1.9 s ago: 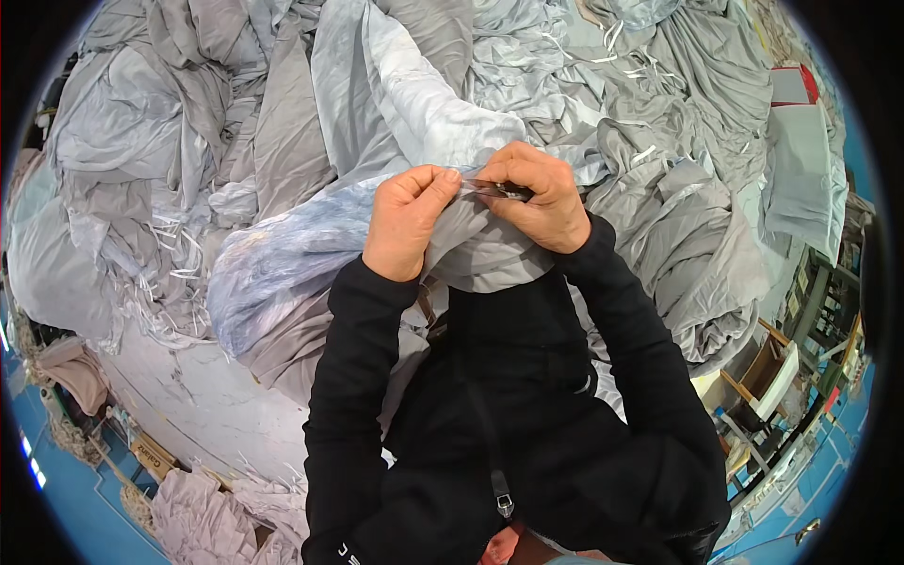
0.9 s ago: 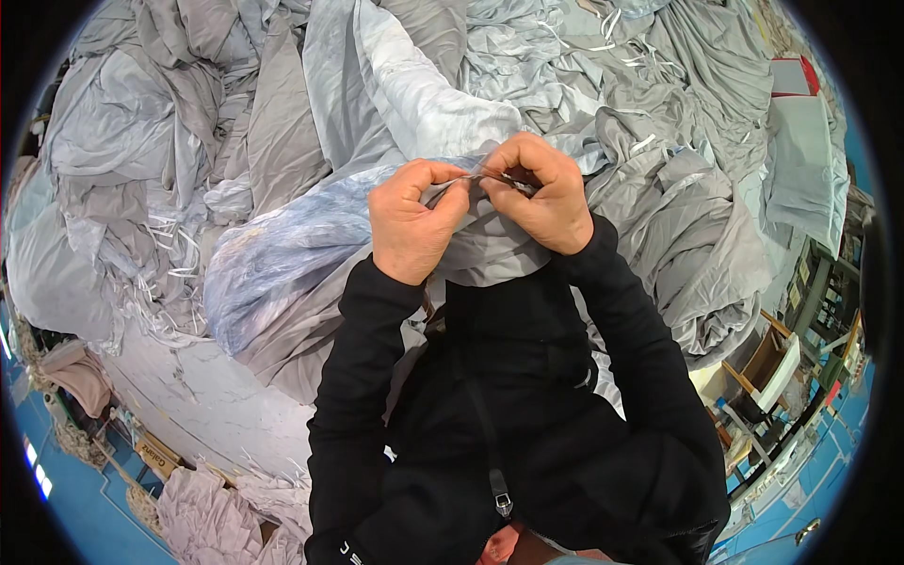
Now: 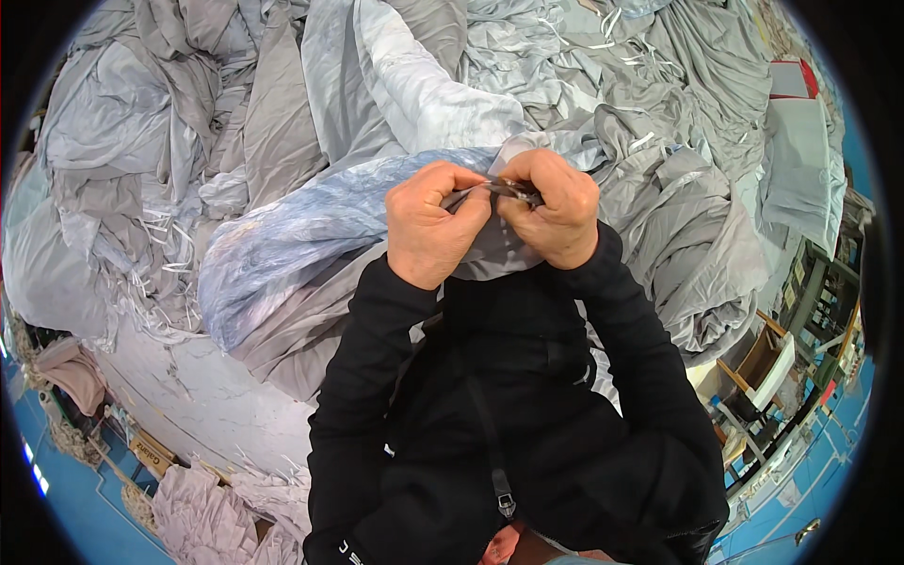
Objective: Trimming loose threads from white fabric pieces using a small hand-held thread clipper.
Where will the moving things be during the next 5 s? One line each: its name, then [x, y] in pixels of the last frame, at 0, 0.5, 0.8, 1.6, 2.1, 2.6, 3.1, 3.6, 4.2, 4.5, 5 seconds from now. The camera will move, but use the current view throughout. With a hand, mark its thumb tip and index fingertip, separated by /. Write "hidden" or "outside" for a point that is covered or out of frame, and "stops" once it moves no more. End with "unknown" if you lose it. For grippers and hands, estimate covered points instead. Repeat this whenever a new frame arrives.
black thread clipper: [514, 191] [642, 116] [544, 178] [518, 148] [507, 164] [495, 162] [488, 164] [476, 160] [539, 130] stops
grey and blue patterned fabric cover: [410, 215] [411, 214] [413, 210] [412, 208] [406, 206] [408, 205] [403, 208] [398, 212] [391, 217] stops
left hand: [482, 191]/[476, 183] [473, 187]/[474, 185] [475, 185]/[477, 184] [491, 158]/[485, 145] [446, 148]/[436, 153] [455, 152]/[444, 158] unknown
right hand: [504, 189]/[513, 179] [609, 113]/[606, 111] [520, 178]/[508, 142] [499, 144]/[509, 138] [507, 180]/[506, 146] [499, 173]/[495, 147] [499, 179]/[491, 147] [493, 172]/[488, 145] [516, 141]/[526, 115] [515, 141]/[521, 139] [521, 132]/[535, 131]

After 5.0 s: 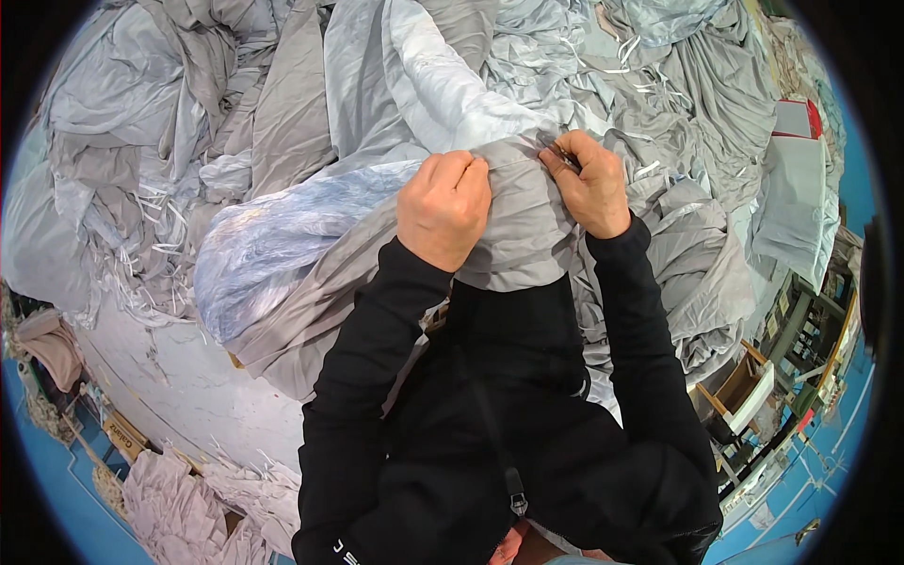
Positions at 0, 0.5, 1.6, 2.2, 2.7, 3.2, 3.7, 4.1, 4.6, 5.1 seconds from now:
black thread clipper: [564, 157] [514, 174] [522, 182] [517, 182] [509, 184] [513, 185] [528, 190] [530, 197] [524, 197] [552, 186]
right hand: [545, 151]/[559, 152] [502, 180]/[498, 168] [511, 194]/[515, 165] [509, 193]/[509, 168] [508, 193]/[506, 170] [511, 194]/[507, 173] [518, 201]/[519, 176] [514, 202]/[517, 176] [515, 205]/[517, 179] [527, 189]/[535, 161]

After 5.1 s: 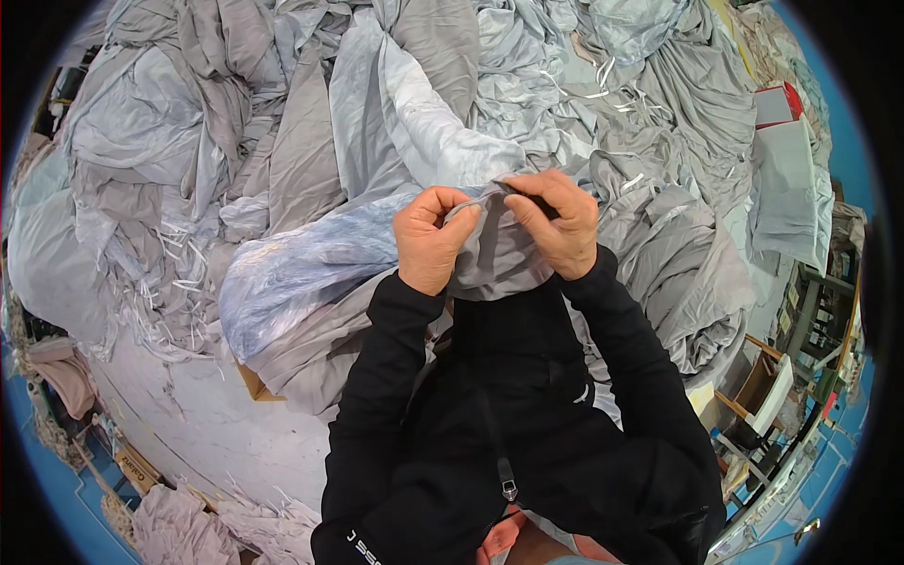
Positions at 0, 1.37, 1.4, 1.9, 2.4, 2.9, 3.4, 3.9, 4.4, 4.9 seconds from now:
black thread clipper: [528, 199] [618, 177] [617, 179] [601, 183] [616, 188] [592, 194] [530, 160] [682, 188] [565, 205] [544, 215]
grey and blue patterned fabric cover: [411, 247] [430, 245] [432, 245] [430, 247] [438, 252] [415, 239] [406, 238] [450, 255] [439, 229] [422, 226]
left hand: [474, 208]/[470, 204] [348, 317]/[348, 321] [347, 315]/[347, 318] [354, 322]/[352, 325] [305, 318]/[305, 323] [339, 256]/[337, 261] [273, 298]/[275, 297] [331, 279]/[331, 284] [352, 212]/[349, 214] [504, 236]/[505, 198]
right hand: [508, 204]/[511, 179] [595, 170]/[598, 164] [594, 171]/[597, 164] [581, 180]/[579, 172] [588, 176]/[588, 165] [575, 181]/[576, 162] [506, 163]/[511, 135] [647, 195]/[647, 184] [548, 205]/[553, 186] [518, 228]/[524, 210]

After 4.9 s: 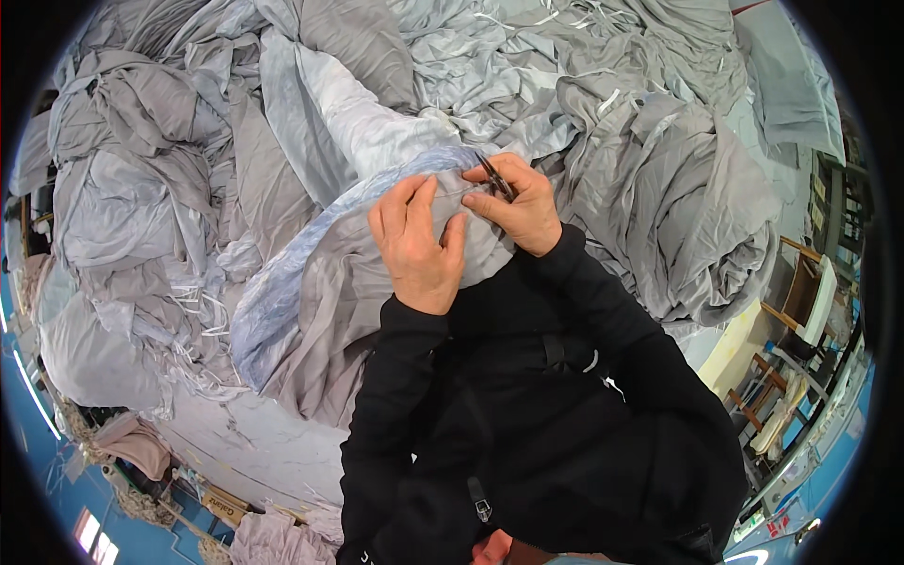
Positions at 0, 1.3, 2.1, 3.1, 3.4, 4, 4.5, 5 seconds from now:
black thread clipper: [496, 178] [487, 159] [516, 75] [530, 35] [525, 42] [537, 39] [556, 17] [245, 366]
grey and blue patterned fabric cover: [364, 237] [337, 268] [336, 281] [341, 305] [344, 290] [347, 304] [352, 308] [289, 397]
left hand: [454, 218]/[436, 181] [398, 243]/[381, 228] [283, 305]/[286, 306] [264, 392]/[266, 392] [250, 368]/[252, 369] [253, 364]/[256, 367] [245, 385]/[255, 384] [214, 410]/[229, 401]
right hand: [470, 202]/[473, 179] [454, 178]/[451, 158] [498, 100]/[499, 98] [516, 53]/[522, 52] [508, 59]/[516, 60] [519, 56]/[525, 52] [548, 29]/[552, 24] [253, 378]/[247, 374]

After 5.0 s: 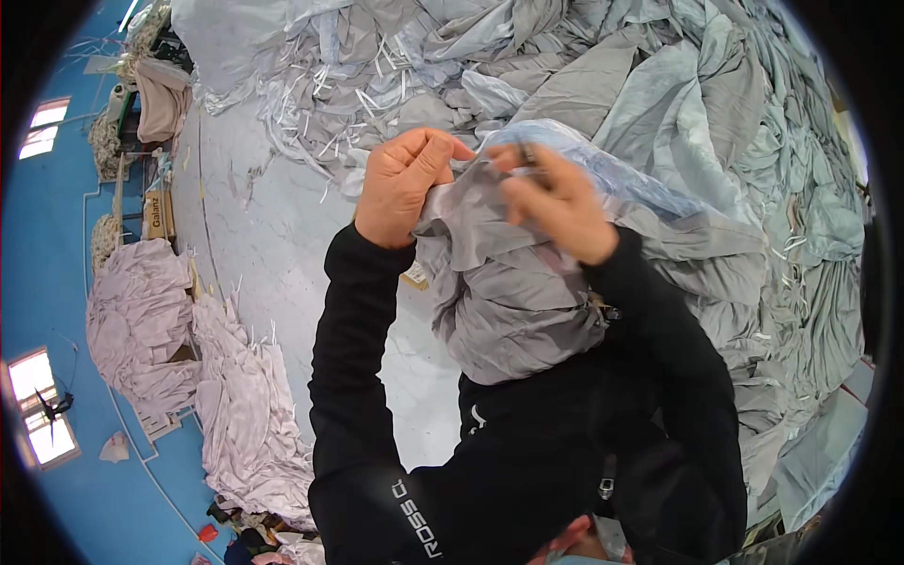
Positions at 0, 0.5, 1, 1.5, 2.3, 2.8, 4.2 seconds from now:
black thread clipper: [531, 164] [658, 134] [669, 149] [638, 162] [634, 161] [621, 163] [522, 198]
grey and blue patterned fabric cover: [544, 236] [527, 240] [533, 239] [565, 233] [565, 230] [564, 235] [548, 251]
left hand: [441, 139]/[460, 156] [451, 262]/[452, 253] [413, 241]/[406, 243] [542, 204]/[540, 191] [525, 192]/[524, 193] [523, 188]/[524, 194] [474, 186]/[480, 184]
right hand: [523, 180]/[515, 169] [625, 152]/[635, 143] [641, 157]/[651, 154] [613, 168]/[618, 166] [611, 169]/[616, 171] [600, 172]/[605, 174] [535, 207]/[526, 182]

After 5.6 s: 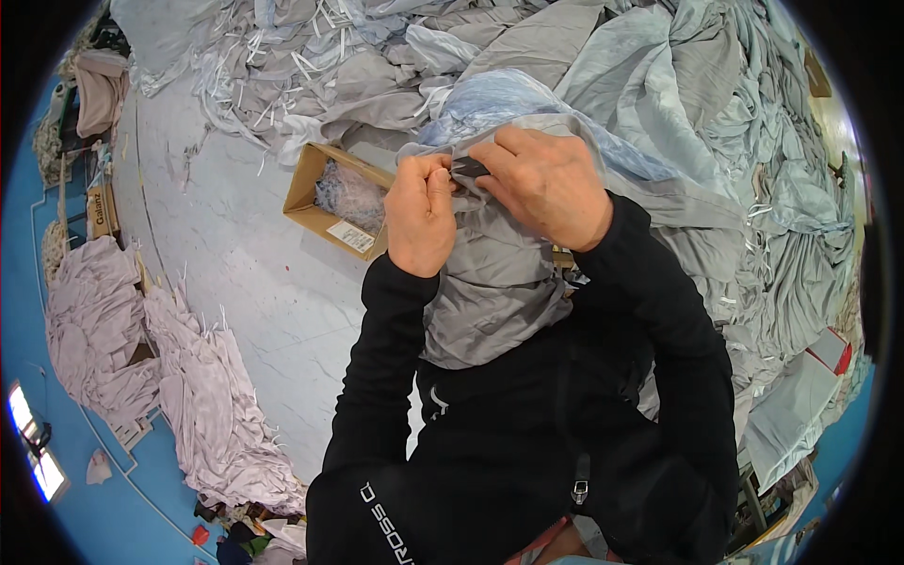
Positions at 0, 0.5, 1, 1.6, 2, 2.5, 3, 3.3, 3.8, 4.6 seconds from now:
black thread clipper: [470, 168] [465, 169] [490, 159] [537, 123] [577, 133] [637, 145] [614, 139] [520, 148] stops
grey and blue patterned fabric cover: [501, 226] [503, 226] [499, 223] [484, 209] [493, 204] [513, 197] [510, 193] [498, 196] [495, 198] [496, 203]
left hand: [440, 169]/[441, 170] [441, 170]/[441, 174] [420, 170]/[424, 172] [390, 180]/[377, 158] [430, 170]/[427, 162] [455, 158]/[448, 161] [451, 151]/[447, 155] [457, 153]/[450, 149] [465, 156]/[464, 149] [458, 158]/[459, 152]
right hand: [491, 182]/[482, 155] [484, 183]/[478, 159] [492, 173]/[487, 150] [524, 132]/[533, 104] [556, 139]/[559, 133] [618, 139]/[624, 141] [595, 140]/[602, 132] [509, 150]/[501, 136] [507, 151]/[500, 131] [508, 162]/[504, 134]

